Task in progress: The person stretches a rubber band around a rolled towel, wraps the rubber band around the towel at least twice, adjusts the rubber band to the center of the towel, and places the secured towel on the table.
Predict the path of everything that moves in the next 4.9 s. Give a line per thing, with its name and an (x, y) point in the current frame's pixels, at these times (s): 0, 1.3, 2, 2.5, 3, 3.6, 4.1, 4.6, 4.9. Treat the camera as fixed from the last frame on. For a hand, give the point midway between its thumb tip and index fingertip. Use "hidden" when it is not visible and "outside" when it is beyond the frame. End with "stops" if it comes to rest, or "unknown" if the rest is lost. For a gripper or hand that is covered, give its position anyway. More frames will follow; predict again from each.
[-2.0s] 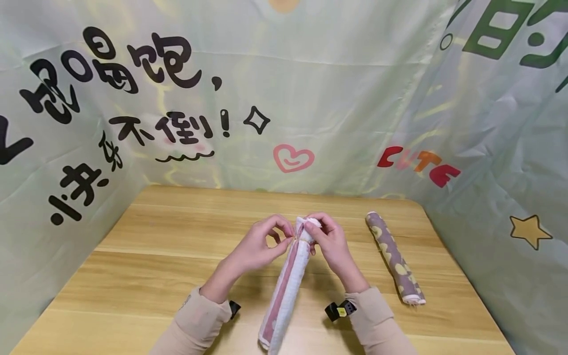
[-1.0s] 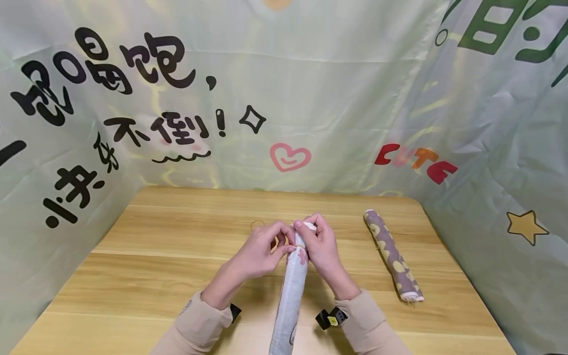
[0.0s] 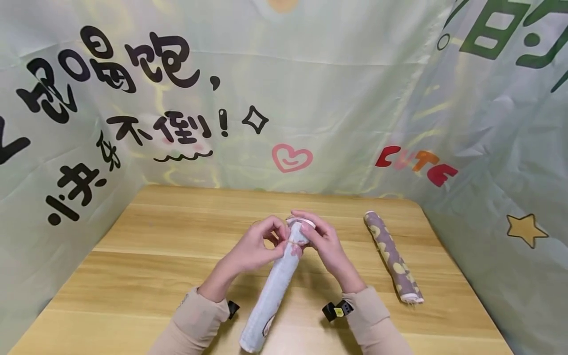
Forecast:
white and pink rolled towel: (279, 279) (296, 281) (290, 281) (279, 270) (291, 274) (290, 275) (295, 278) (278, 271) (279, 271)
yellow rubber band: (293, 243) (304, 251) (304, 251) (296, 239) (305, 244) (303, 251) (307, 257) (292, 241) (296, 243)
left hand: (291, 244) (303, 251) (299, 255) (290, 241) (302, 242) (301, 250) (303, 262) (288, 242) (291, 243)
right hand: (301, 220) (308, 229) (309, 225) (310, 220) (315, 220) (307, 223) (311, 221) (305, 222) (308, 226)

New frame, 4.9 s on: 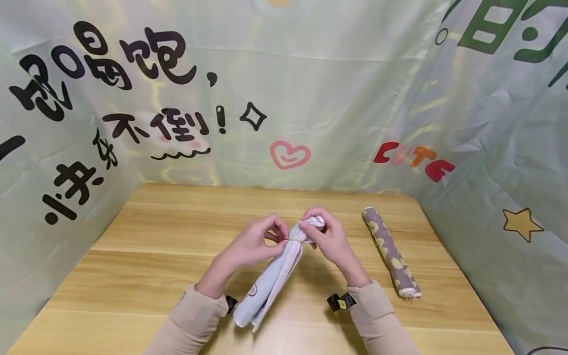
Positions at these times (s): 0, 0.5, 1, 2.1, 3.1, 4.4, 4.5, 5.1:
white and pink rolled towel: (279, 268) (280, 269) (289, 268) (274, 267) (289, 264) (284, 268) (281, 265) (290, 262)
left hand: (290, 241) (299, 243) (300, 248) (285, 243) (300, 245) (289, 252) (287, 248) (299, 245)
right hand: (307, 223) (306, 222) (304, 222) (307, 220) (311, 218) (311, 211) (311, 214) (316, 217)

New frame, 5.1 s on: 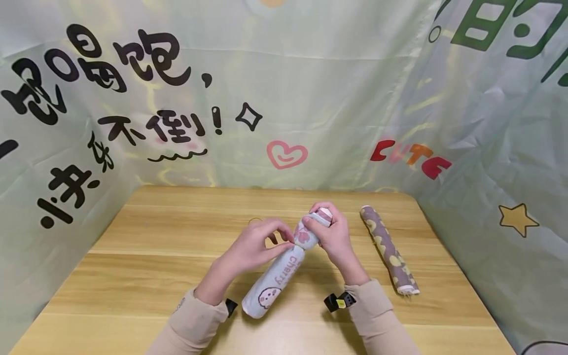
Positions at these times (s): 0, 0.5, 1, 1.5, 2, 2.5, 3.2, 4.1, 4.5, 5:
white and pink rolled towel: (288, 261) (298, 261) (302, 266) (285, 254) (292, 254) (298, 258) (305, 260) (293, 248) (293, 250) (299, 257)
yellow rubber band: (298, 246) (303, 251) (308, 255) (292, 241) (297, 239) (303, 245) (305, 249) (293, 243) (294, 245) (304, 250)
left hand: (296, 244) (300, 252) (303, 263) (288, 244) (292, 242) (301, 244) (304, 249) (292, 246) (291, 245) (302, 249)
right hand: (313, 216) (310, 218) (319, 214) (318, 204) (321, 201) (316, 207) (318, 210) (320, 204) (319, 204) (319, 210)

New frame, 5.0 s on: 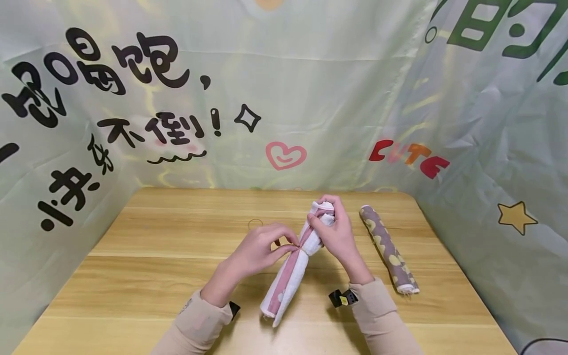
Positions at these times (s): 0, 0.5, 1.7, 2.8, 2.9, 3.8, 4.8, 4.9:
white and pink rolled towel: (298, 257) (303, 257) (293, 243) (274, 245) (274, 246) (221, 198) (213, 204) (211, 204)
yellow rubber band: (304, 250) (306, 252) (293, 240) (274, 245) (274, 245) (216, 198) (209, 203) (209, 203)
left hand: (301, 249) (306, 253) (290, 243) (257, 222) (255, 228) (194, 189) (188, 191) (189, 189)
right hand: (318, 210) (320, 211) (316, 203) (284, 247) (283, 247) (258, 195) (249, 200) (252, 198)

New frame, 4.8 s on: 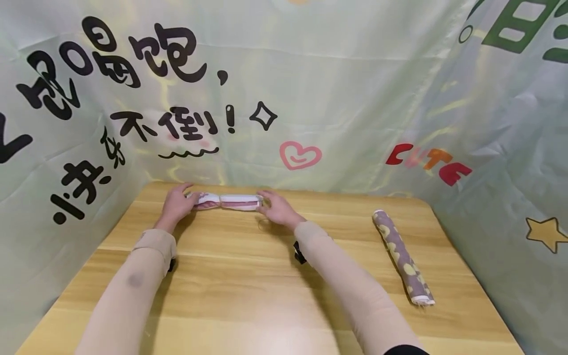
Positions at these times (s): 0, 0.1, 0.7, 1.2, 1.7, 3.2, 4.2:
purple and yellow rolled towel: (402, 256) (402, 256) (402, 256) (402, 259) (401, 257) (388, 255) (324, 246)
yellow rubber band: (266, 225) (266, 225) (266, 225) (266, 225) (266, 225) (268, 227) (286, 215)
left hand: (199, 188) (200, 186) (239, 180) (261, 208) (265, 223) (277, 223) (293, 209)
right hand: (260, 200) (264, 198) (325, 191) (390, 218) (395, 230) (374, 235) (308, 231)

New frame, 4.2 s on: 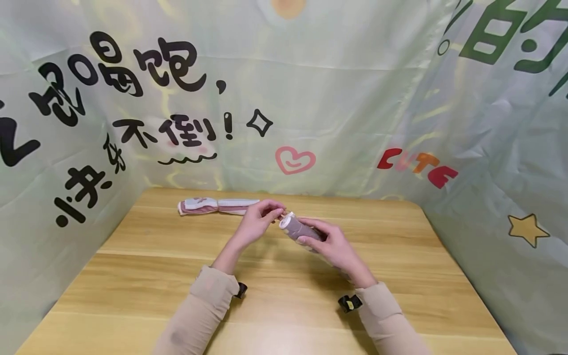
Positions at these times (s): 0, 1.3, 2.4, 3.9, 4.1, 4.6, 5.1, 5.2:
purple and yellow rolled towel: (318, 244) (325, 232) (320, 251) (326, 250) (326, 254) (321, 260) stops
yellow rubber band: (281, 215) (296, 213) (298, 218) hidden hidden hidden hidden hidden
left hand: (288, 210) (298, 215) (299, 216) (308, 242) (312, 251) (319, 229) (318, 240) (320, 243)
right hand: (303, 230) (317, 218) (305, 235) (327, 210) (325, 211) (314, 220) (318, 218) (321, 215)

